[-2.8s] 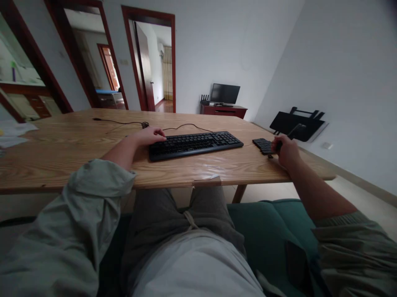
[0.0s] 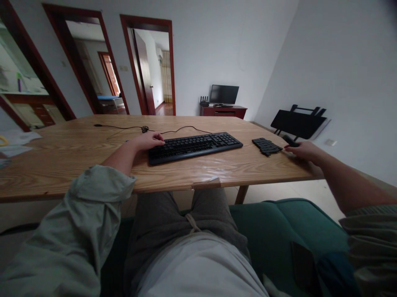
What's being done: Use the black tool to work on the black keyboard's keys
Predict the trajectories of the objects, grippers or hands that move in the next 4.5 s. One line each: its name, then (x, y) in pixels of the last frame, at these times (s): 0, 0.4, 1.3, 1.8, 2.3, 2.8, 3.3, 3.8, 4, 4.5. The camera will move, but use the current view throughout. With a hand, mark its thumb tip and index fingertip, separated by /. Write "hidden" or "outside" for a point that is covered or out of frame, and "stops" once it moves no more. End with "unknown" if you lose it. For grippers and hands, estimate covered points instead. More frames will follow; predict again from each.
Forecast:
black handheld stick tool: hidden hidden (193, 107) (177, 126) (177, 127) stops
left hand: (165, 145)/(163, 144) (165, 144)/(163, 144) (160, 135)/(159, 139) (163, 138)/(162, 140) (163, 139)/(163, 140) (166, 142)/(166, 142) (167, 148)/(168, 144) (168, 149)/(168, 144) stops

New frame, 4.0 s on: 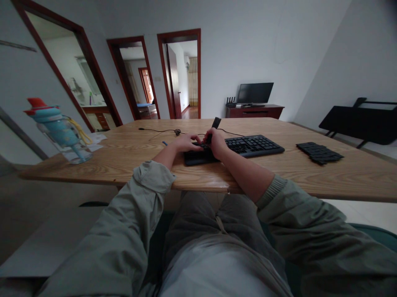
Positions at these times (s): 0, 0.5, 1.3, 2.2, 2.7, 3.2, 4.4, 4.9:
left hand: (201, 150)/(200, 146) (201, 152)/(199, 147) (197, 141)/(196, 142) (196, 141)/(196, 141) (194, 142)/(200, 142) (194, 142)/(199, 144) (203, 148)/(202, 146) (203, 149)/(201, 144)
right hand: (208, 131)/(208, 136) (206, 133)/(206, 136) (203, 132)/(204, 137) (197, 133)/(200, 139) (198, 132)/(201, 138) (202, 128)/(206, 136) (205, 125)/(207, 137) (206, 127)/(206, 138)

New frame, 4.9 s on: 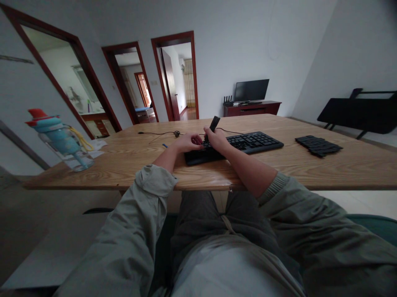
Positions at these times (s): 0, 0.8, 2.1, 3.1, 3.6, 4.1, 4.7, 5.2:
right hand: (205, 127)/(205, 137) (205, 131)/(206, 139) (205, 133)/(206, 139) (205, 132)/(207, 139) (205, 132)/(206, 139) (205, 132)/(205, 139) (205, 132)/(206, 139) (202, 138)/(205, 141)

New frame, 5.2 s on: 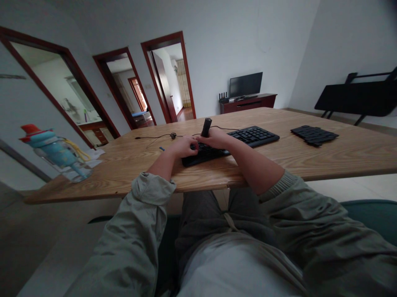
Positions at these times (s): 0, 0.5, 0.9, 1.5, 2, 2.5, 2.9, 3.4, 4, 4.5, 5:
left hand: (195, 152)/(197, 152) (195, 152)/(198, 152) (195, 152)/(198, 153) (196, 147)/(196, 146) (196, 152)/(199, 152) (196, 152)/(199, 153) (198, 150)/(199, 148) (196, 150)/(197, 150) (188, 145)/(191, 144) stops

